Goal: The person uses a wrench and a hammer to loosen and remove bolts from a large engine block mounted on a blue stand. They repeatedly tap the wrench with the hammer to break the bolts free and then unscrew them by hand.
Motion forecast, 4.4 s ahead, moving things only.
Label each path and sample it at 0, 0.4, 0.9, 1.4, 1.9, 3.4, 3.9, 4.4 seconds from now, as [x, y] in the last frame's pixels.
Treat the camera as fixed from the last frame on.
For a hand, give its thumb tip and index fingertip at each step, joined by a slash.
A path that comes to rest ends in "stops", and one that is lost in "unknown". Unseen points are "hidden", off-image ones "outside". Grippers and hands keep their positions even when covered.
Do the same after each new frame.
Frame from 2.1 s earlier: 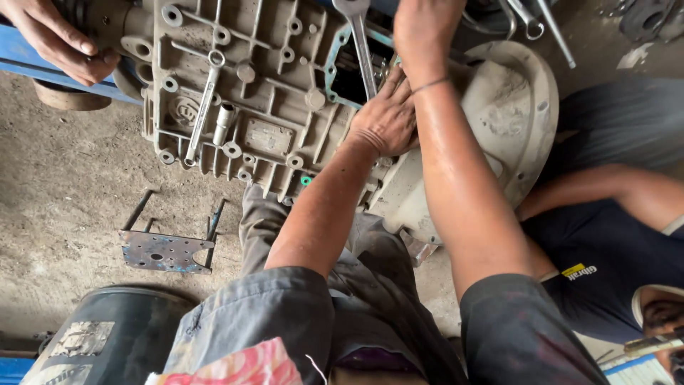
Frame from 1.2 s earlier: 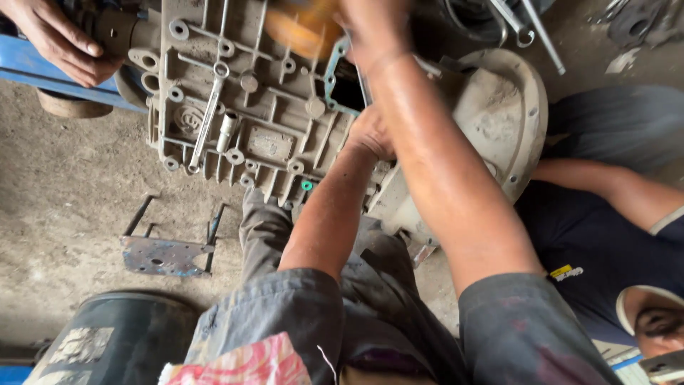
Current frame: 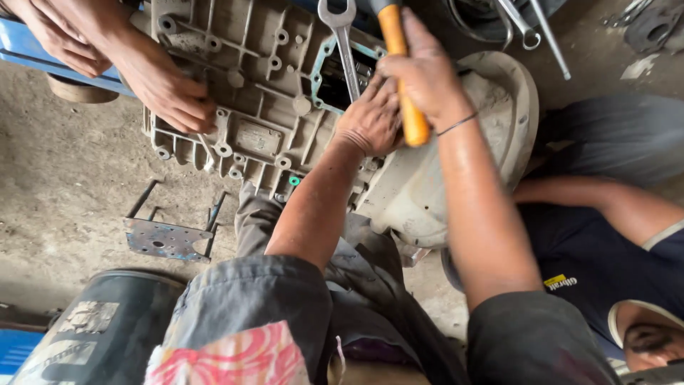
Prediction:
large open-end steel wrench: [347, 64] [349, 62] [349, 66] [348, 65] [347, 66] hidden [330, 85] [338, 88]
hammer with orange handle: [400, 59] [562, 35] [633, 51] [624, 14] [596, 14] [422, 177] [398, 173] [386, 166]
left hand: [413, 133]/[420, 96] [415, 131]/[420, 83] [414, 124]/[420, 74] [413, 121]/[419, 74] [411, 117]/[419, 75] unknown
right hand: [384, 65]/[397, 13] [533, 13]/[529, 17] [580, 17]/[579, 26] outside [546, 18]/outside [400, 200]/[440, 169] [385, 197]/[415, 166] [371, 189]/[405, 166]

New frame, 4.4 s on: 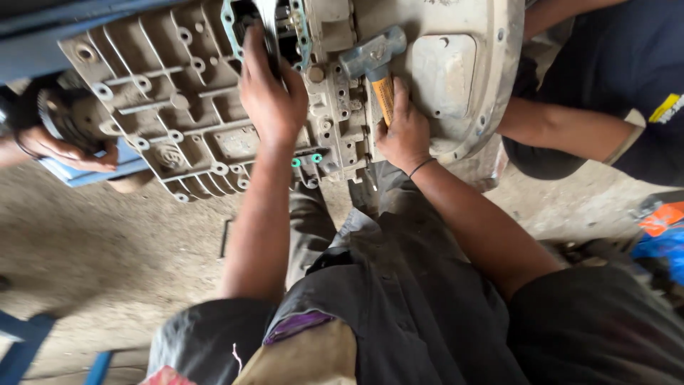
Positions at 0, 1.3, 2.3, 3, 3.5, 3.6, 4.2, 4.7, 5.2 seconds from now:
large open-end steel wrench: [271, 37] [286, 146] [286, 146] [286, 146] [286, 146] [286, 146] [258, 150] stops
hammer with orange handle: [383, 89] [375, 82] [387, 75] [305, 112] [331, 209] [329, 154] [390, 177] [418, 255] [324, 250]
left hand: [277, 62]/[254, 31] [348, 72]/[333, 47] [377, 53]/[353, 20] [212, 134]/[182, 140] [221, 137]/[185, 137] [272, 149]/[229, 137] [263, 143]/[241, 139] [259, 138]/[236, 134] [258, 139]/[237, 135]
right hand: [382, 122]/[401, 75] [367, 126]/[398, 74] [388, 127]/[402, 79] [303, 137]/[324, 139] [274, 188]/[284, 179] [297, 159]/[303, 153] [299, 148]/[305, 142] [291, 169]/[310, 162] [281, 217]/[289, 205]

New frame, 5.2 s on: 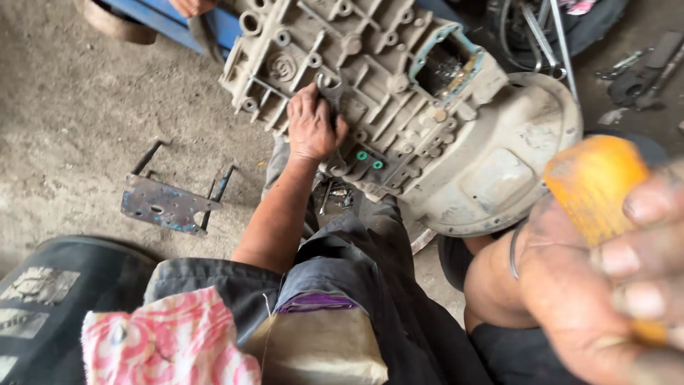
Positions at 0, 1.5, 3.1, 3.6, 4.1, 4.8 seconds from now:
hammer with orange handle: [631, 257] [407, 157] [582, 261] [587, 272] [531, 231] [520, 268]
right hand: [565, 221]/[558, 215] [379, 164]/[386, 167] [508, 209]/[506, 206] [489, 199]/[493, 193] [450, 176]/[456, 170] [444, 175]/[445, 171]

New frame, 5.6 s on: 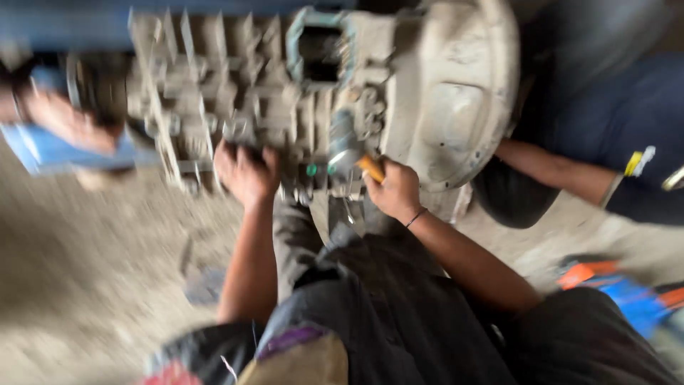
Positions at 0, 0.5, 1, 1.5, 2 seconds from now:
large open-end steel wrench: [262, 158] [235, 154] [242, 148] stops
hammer with orange handle: [364, 163] [339, 169] [360, 167] stops
left hand: [267, 149]/[247, 147] [225, 137]/[195, 135] [400, 72]/[388, 49] [397, 75]/[387, 57] [400, 71]/[393, 57]
right hand: [367, 172]/[375, 168] [358, 177]/[358, 158] outside outside outside

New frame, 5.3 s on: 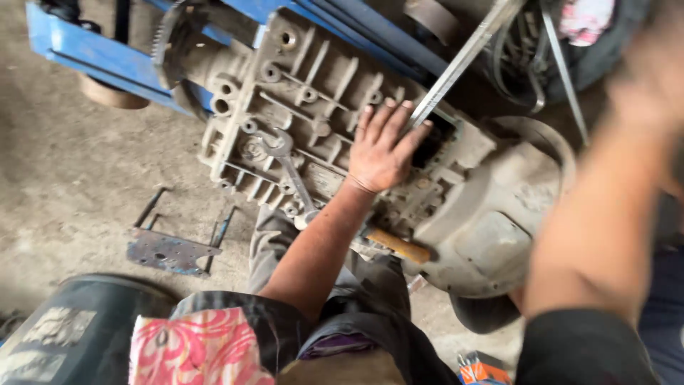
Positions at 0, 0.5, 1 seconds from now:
long steel ring wrench: [466, 57] [390, 55] [292, 119]
left hand: [405, 146]/[426, 123] [400, 138]/[408, 110] [356, 195]/[348, 165]

